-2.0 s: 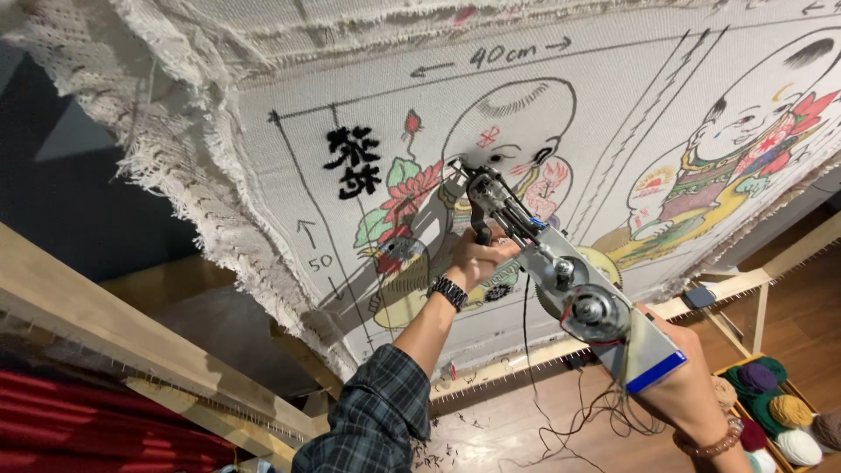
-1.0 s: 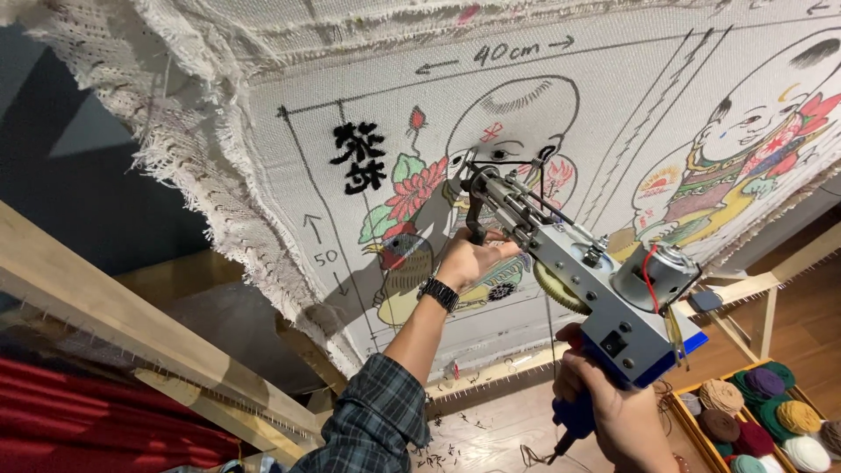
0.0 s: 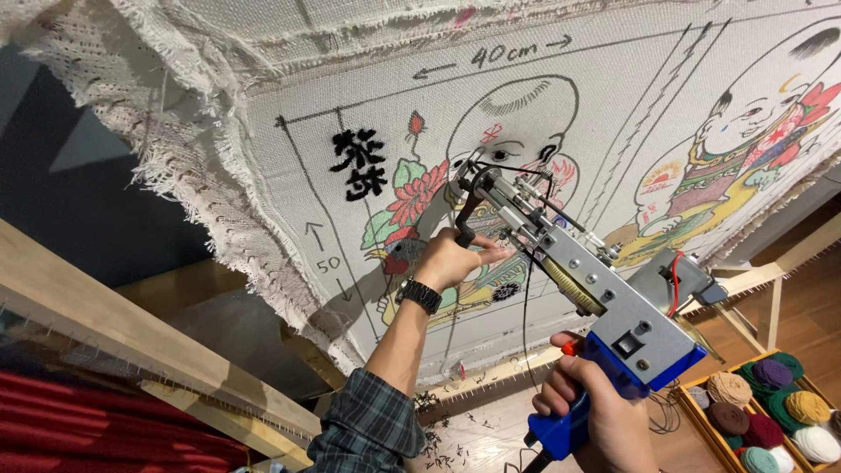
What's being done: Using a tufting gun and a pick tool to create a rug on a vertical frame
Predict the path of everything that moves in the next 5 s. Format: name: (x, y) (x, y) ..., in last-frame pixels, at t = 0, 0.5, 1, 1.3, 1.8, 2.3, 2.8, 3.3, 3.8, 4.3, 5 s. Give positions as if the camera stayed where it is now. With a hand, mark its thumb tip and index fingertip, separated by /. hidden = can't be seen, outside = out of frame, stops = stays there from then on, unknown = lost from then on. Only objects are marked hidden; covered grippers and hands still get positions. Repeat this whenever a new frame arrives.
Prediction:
silver and blue tufting gun: (587, 281) (589, 269) (575, 277) (568, 273) (609, 277) (730, 308) (653, 318) (461, 329) (436, 348) (429, 357) (410, 355)
thin gold pick tool (tweezers): (700, 342) (702, 333) (638, 371) (630, 362) (706, 358) outside (827, 386) (573, 344) (546, 379) (534, 393) (504, 384)
left hand: (508, 255)/(496, 252) (509, 250)/(498, 247) (517, 244)/(512, 241) (518, 237)/(506, 232) (525, 242)/(529, 231) (613, 284)/(615, 273) (543, 302)/(545, 314) (387, 337)/(408, 334) (377, 345)/(384, 371) (381, 349)/(375, 369) (355, 385)/(366, 355)
right hand: (562, 357)/(548, 339) (566, 351)/(553, 333) (590, 357)/(589, 326) (607, 375)/(603, 369) (640, 370)/(642, 342) (721, 393)/(729, 379) (715, 424)/(714, 397) (585, 261)/(557, 233) (481, 240)/(483, 180) (489, 226)/(499, 172) (501, 231)/(503, 192)

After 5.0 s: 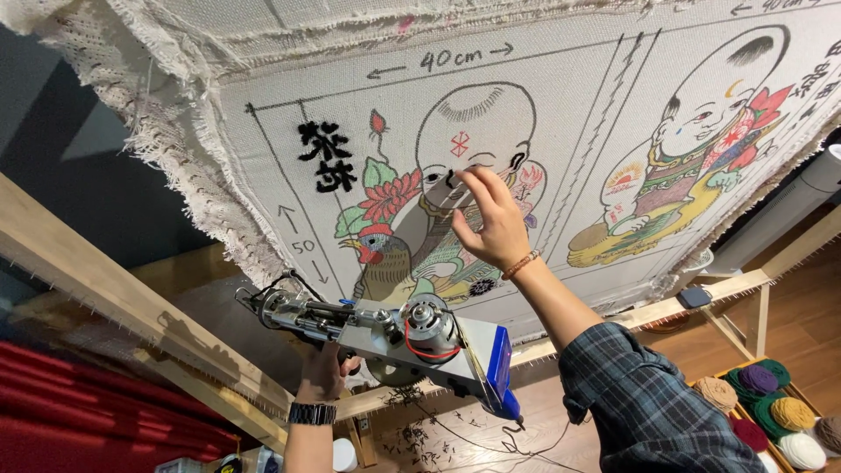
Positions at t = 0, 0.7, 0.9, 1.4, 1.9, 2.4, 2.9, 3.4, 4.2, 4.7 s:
silver and blue tufting gun: (388, 335) (387, 336) (387, 337) (384, 343) (375, 345) (373, 350) (374, 349) (374, 351) (378, 349) (380, 345)
thin gold pick tool (tweezers): (474, 364) (474, 366) (474, 367) (469, 371) (461, 373) (463, 379) (464, 379) (467, 382) (473, 379) (478, 374)
left hand: (335, 361)/(346, 333) (347, 357)/(352, 355) (336, 362)/(347, 346) (331, 369)/(342, 335) (327, 365)/(338, 344) (328, 369)/(332, 356) (328, 368)/(332, 353) (331, 369)/(330, 355) (335, 355)/(329, 356) (337, 343)/(324, 359)
right hand: (455, 209)/(456, 173) (450, 212)/(451, 175) (452, 214)/(453, 176) (450, 211)/(450, 185) (452, 198)/(455, 192) (451, 191)/(454, 192) (445, 191)/(451, 187) (455, 200)/(457, 198) (446, 191)/(450, 185) (460, 205)/(459, 207)

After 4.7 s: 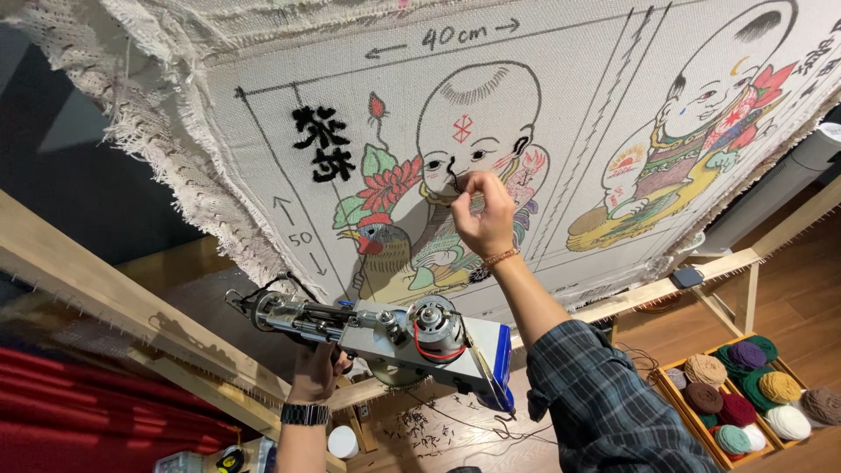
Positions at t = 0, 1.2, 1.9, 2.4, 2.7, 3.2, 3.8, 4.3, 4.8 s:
silver and blue tufting gun: (382, 336) (388, 333) (391, 335) (393, 336) (389, 337) (392, 339) (395, 334) (403, 327) (399, 294)
thin gold pick tool (tweezers): (482, 363) (486, 358) (490, 366) (492, 366) (488, 365) (492, 366) (490, 361) (504, 346) (494, 279)
left hand: (338, 336)/(326, 353) (338, 330)/(340, 338) (337, 329)/(346, 337) (336, 333)/(341, 350) (333, 339)/(337, 352) (336, 335)/(340, 347) (341, 330)/(345, 351) (346, 340)/(358, 341) (344, 314)/(374, 328)
right hand: (464, 192)/(463, 195) (448, 177)/(453, 171) (455, 183)/(459, 179) (447, 171)/(453, 171) (454, 181)/(458, 183) (452, 173)/(456, 174) (447, 196)/(458, 195) (462, 227)/(444, 255) (497, 296)/(492, 290)

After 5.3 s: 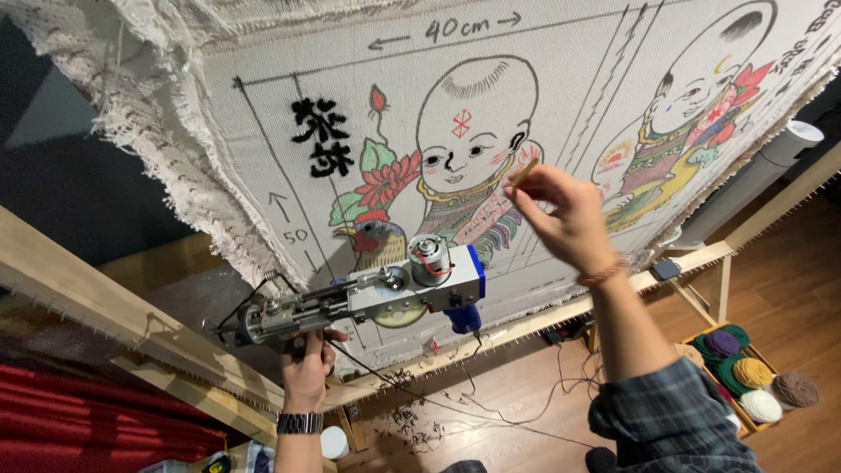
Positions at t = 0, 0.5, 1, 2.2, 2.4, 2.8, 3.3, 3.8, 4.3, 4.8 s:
silver and blue tufting gun: (368, 298) (349, 306) stops
thin gold pick tool (tweezers): (523, 175) (474, 184) (469, 178) (477, 186) (471, 181) (474, 189) (466, 176) stops
left hand: (313, 326)/(328, 332) (298, 334)/(316, 344) (296, 332)/(314, 357) (297, 327)/(321, 342) (295, 328)/(324, 346) (294, 330)/(319, 344) stops
right hand: (507, 197)/(507, 186) (461, 185)/(458, 175) (460, 181)/(458, 170) (462, 190)/(460, 178) (458, 183)/(457, 171) (461, 192)/(458, 182) (459, 179)/(456, 169) stops

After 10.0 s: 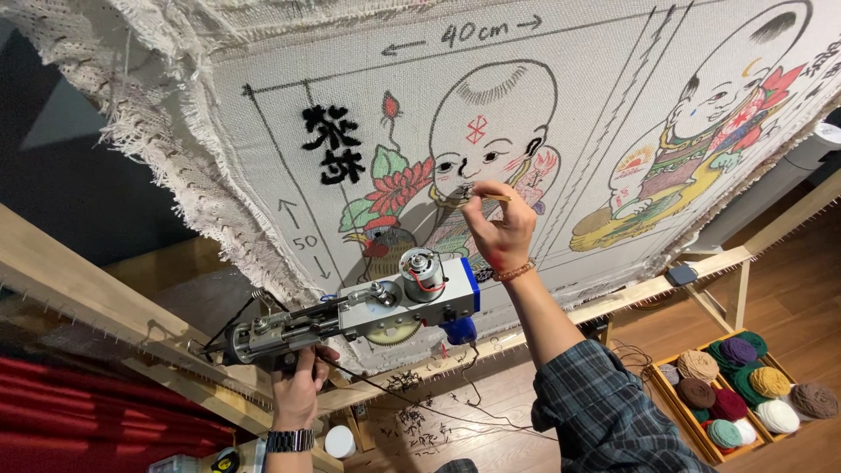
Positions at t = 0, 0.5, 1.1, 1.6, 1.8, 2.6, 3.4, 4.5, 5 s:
thin gold pick tool (tweezers): (490, 196) (482, 184) (488, 190) (482, 184) (490, 195) (485, 186) (487, 184) (471, 219) (478, 205)
right hand: (474, 195)/(474, 187) (469, 188)/(469, 177) (472, 192)/(474, 182) (470, 187)/(469, 178) (474, 194)/(472, 187) (472, 190)/(470, 183) (475, 186)/(473, 179) (462, 217)/(464, 184) (449, 210)/(466, 193)

